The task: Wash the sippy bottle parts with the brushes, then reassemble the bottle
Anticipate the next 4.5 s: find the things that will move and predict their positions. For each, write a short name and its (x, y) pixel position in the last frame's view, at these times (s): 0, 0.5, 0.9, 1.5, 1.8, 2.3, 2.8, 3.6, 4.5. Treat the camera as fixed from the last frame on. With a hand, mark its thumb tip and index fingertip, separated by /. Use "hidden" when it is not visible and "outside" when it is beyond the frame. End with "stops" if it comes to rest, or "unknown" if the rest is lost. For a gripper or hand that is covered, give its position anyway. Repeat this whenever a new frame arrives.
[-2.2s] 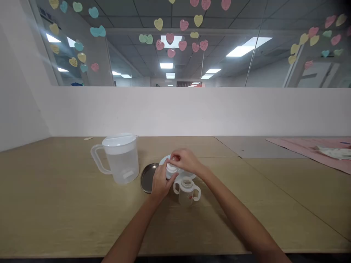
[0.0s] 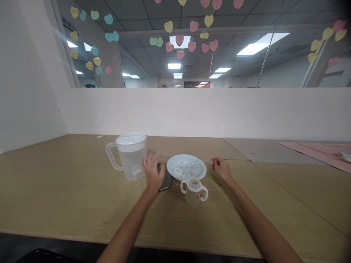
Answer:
translucent lidded pitcher: (132, 156) (139, 154) (145, 152) (150, 151) (150, 148) (152, 149) (152, 149) (156, 148) (170, 158)
right hand: (216, 163)/(211, 162) (223, 171)/(219, 170) (220, 170)/(216, 169) stops

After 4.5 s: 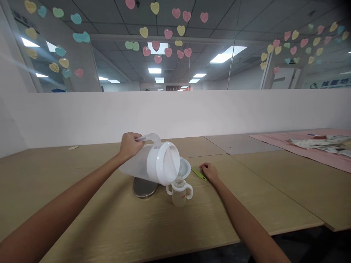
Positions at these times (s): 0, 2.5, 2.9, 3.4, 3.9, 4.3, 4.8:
translucent lidded pitcher: (152, 162) (114, 164) stops
yellow sponge brush with green handle: (198, 173) (198, 173) (196, 170) (193, 165) (191, 161) (187, 154) (179, 163)
weighted bottle straw: hidden hidden hidden hidden (168, 158) (165, 162) (159, 166)
right hand: (204, 167)/(201, 168) (203, 167)/(200, 168) (196, 167)/(195, 168) (192, 169)/(193, 172) (196, 167)/(195, 171) (197, 162)/(195, 160) (192, 168)/(190, 167)

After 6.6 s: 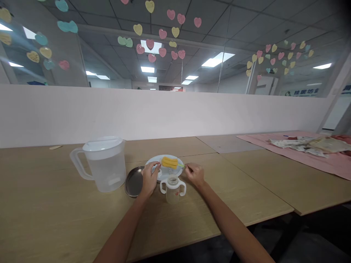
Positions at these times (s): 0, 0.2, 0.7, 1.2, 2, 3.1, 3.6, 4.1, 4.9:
yellow sponge brush with green handle: (176, 164) (176, 165) (175, 163) (168, 160) (169, 169) (173, 162) (177, 161) (176, 164) (178, 158)
weighted bottle straw: (156, 167) (156, 167) (152, 167) (149, 161) (145, 160) (134, 165) (139, 173) (136, 180) (136, 180)
clear bottle cap: (172, 167) (172, 167) (172, 167) (172, 167) (172, 167) (172, 167) (172, 167) (166, 166) (158, 165)
left hand: (159, 165)/(161, 165) (157, 164)/(160, 165) (154, 163)/(157, 168) (154, 161)/(154, 160) (151, 160)/(152, 160) (135, 160)/(136, 159) (141, 175)/(142, 174) (162, 170)/(163, 171) (162, 171)/(160, 156)
right hand: (187, 167)/(185, 171) (187, 167)/(185, 171) (187, 166)/(185, 169) (184, 164)/(179, 160) (184, 167)/(178, 165) (188, 165)/(182, 162) (191, 165)/(186, 161) (189, 166)/(185, 164) (191, 164)/(186, 161)

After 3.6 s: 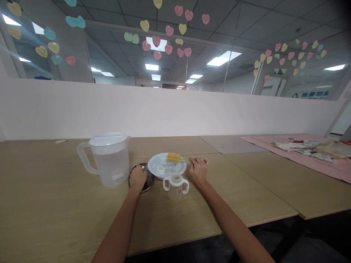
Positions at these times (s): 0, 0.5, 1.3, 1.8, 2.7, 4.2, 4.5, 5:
weighted bottle straw: (143, 169) (141, 176) stops
clear bottle cap: (169, 168) (166, 166) (162, 162) (164, 163) (168, 162) (139, 169) stops
left hand: (144, 171)/(144, 170) (164, 167)/(165, 168) (164, 168)/(163, 154) (165, 167)/(163, 153) (169, 167)/(167, 157) (139, 170)/(144, 160) (140, 171)/(146, 161) (170, 168)/(171, 170)

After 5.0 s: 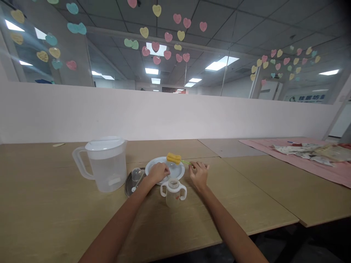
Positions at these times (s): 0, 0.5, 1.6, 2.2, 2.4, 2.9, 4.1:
yellow sponge brush with green handle: (180, 160) (175, 166) (174, 165) (177, 166) (174, 168) (173, 174) (177, 169)
left hand: (169, 172)/(169, 174) (155, 174)/(158, 173) (153, 176)/(157, 172) (144, 171)/(145, 172) (145, 174)/(146, 175) (145, 178)/(147, 177) (159, 180)/(157, 174)
right hand: (191, 164)/(190, 164) (187, 167)/(185, 167) (186, 167)/(184, 166) (188, 168)/(186, 168) (188, 170)/(183, 168) (187, 172)/(182, 172) (191, 169)/(187, 171)

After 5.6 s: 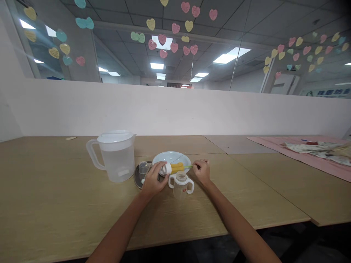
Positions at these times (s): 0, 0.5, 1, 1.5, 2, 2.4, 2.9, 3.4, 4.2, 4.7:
yellow sponge brush with green handle: (182, 167) (183, 166) (183, 165) (182, 166) (182, 166) (181, 165) (183, 162) (182, 162) (186, 155) (185, 157)
white bottle screw collar: (166, 169) (166, 168) (167, 167) (168, 168) (169, 167) (165, 165) (147, 167) (148, 170) (152, 176) (152, 176)
left hand: (166, 174)/(167, 163) (167, 173)/(166, 162) (167, 174)/(166, 162) (167, 174)/(168, 162) (168, 173)/(167, 162) (164, 170)/(163, 160) (143, 165)/(149, 163) (154, 172)/(153, 172) (177, 184)/(179, 172) (189, 192)/(183, 176)
right hand: (195, 166)/(194, 170) (196, 166)/(195, 169) (196, 165)/(194, 168) (194, 166)/(192, 169) (194, 166)/(190, 169) (193, 166)/(190, 169) (197, 163)/(193, 167) (196, 164)/(193, 167) (199, 162)/(195, 162) (198, 162)/(194, 162)

